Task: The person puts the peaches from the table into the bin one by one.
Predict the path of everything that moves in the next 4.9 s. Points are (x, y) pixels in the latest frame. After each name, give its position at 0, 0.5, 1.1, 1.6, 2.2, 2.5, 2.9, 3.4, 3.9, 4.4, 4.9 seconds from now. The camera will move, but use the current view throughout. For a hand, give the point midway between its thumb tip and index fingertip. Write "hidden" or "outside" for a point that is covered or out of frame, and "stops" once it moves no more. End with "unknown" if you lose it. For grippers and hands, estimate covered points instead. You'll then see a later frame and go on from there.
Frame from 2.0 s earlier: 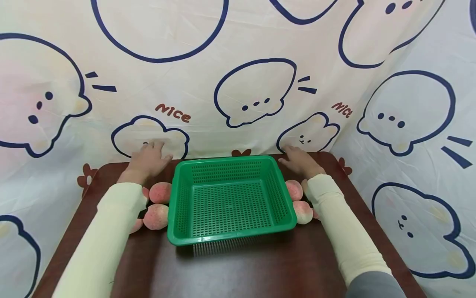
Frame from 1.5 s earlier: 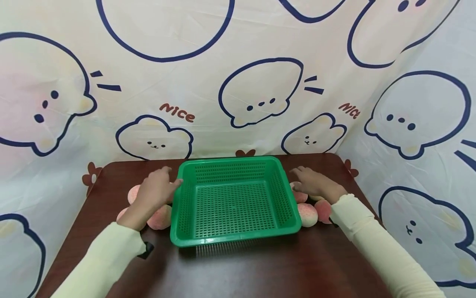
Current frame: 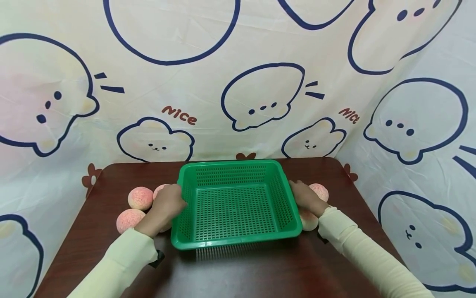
pink peach: (294, 192) (293, 191) (294, 178) (292, 165) (269, 160) (257, 159) (245, 159) (231, 165) (222, 168) (210, 177) (203, 182)
right hand: (279, 193) (281, 195) (284, 176) (284, 166) (261, 160) (249, 160) (237, 159) (224, 167) (215, 171) (202, 179) (196, 185)

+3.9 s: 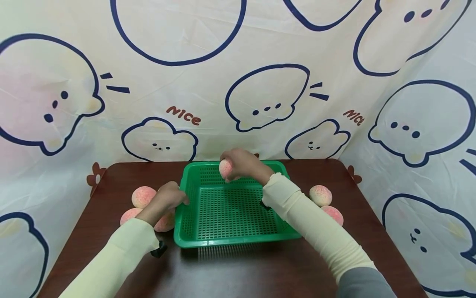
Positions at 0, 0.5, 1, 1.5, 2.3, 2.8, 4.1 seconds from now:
pink peach: (226, 169) (214, 177) (207, 182) (205, 187) (201, 191) stops
right hand: (218, 172) (206, 180) (199, 186) (199, 189) (196, 193) (195, 194) (195, 189)

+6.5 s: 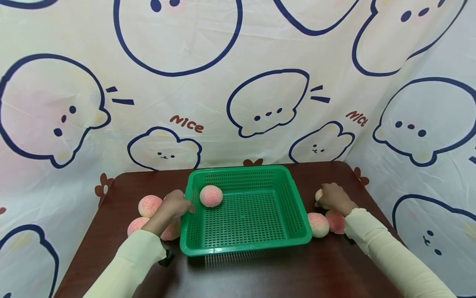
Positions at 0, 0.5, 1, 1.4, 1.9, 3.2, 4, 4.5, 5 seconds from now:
pink and cream peach: (321, 196) (323, 192) (317, 185) (312, 180) (305, 171) (272, 168) (249, 170) (240, 176) (234, 182)
right hand: (313, 199) (314, 195) (308, 188) (304, 186) (295, 176) (265, 172) (243, 175) (234, 182) (227, 187)

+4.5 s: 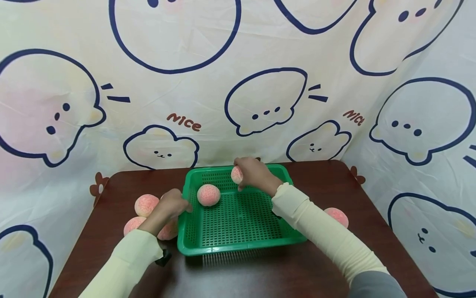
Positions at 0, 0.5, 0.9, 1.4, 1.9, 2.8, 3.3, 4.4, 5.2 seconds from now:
pink and cream peach: (238, 175) (231, 181) (227, 184) (227, 190) (227, 193) (227, 194) (231, 193) stops
right hand: (232, 181) (225, 186) (221, 189) (221, 194) (220, 197) (220, 198) (230, 188) (303, 205) (294, 225)

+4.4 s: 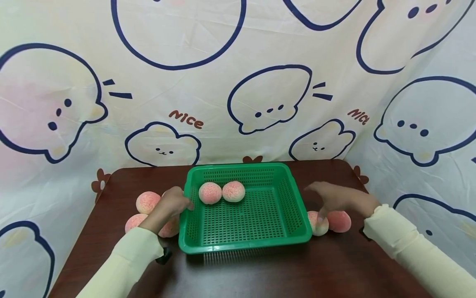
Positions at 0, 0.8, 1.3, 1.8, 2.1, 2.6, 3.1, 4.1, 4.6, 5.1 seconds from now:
pink and cream peach: (318, 223) (315, 224) (314, 224) (312, 219) (309, 205) (308, 181) (295, 170) (272, 169) (265, 171) (257, 178)
right hand: (305, 204) (297, 225) (300, 225) (294, 221) (297, 208) (301, 187) (287, 175) (264, 172) (258, 176) (250, 182)

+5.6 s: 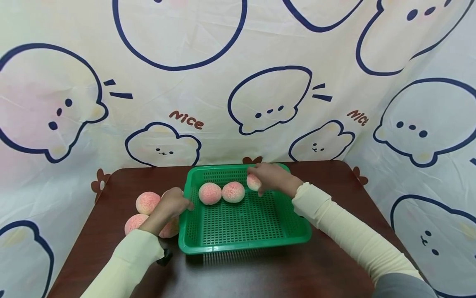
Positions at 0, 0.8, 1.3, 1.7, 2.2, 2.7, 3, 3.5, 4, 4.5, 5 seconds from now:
pink and cream peach: (254, 181) (254, 186) (253, 189) (252, 191) (252, 192) (253, 191) stops
right hand: (248, 186) (248, 190) (247, 193) (245, 195) (245, 196) (247, 191) (258, 178) (304, 182) (320, 215) (324, 223) (324, 223)

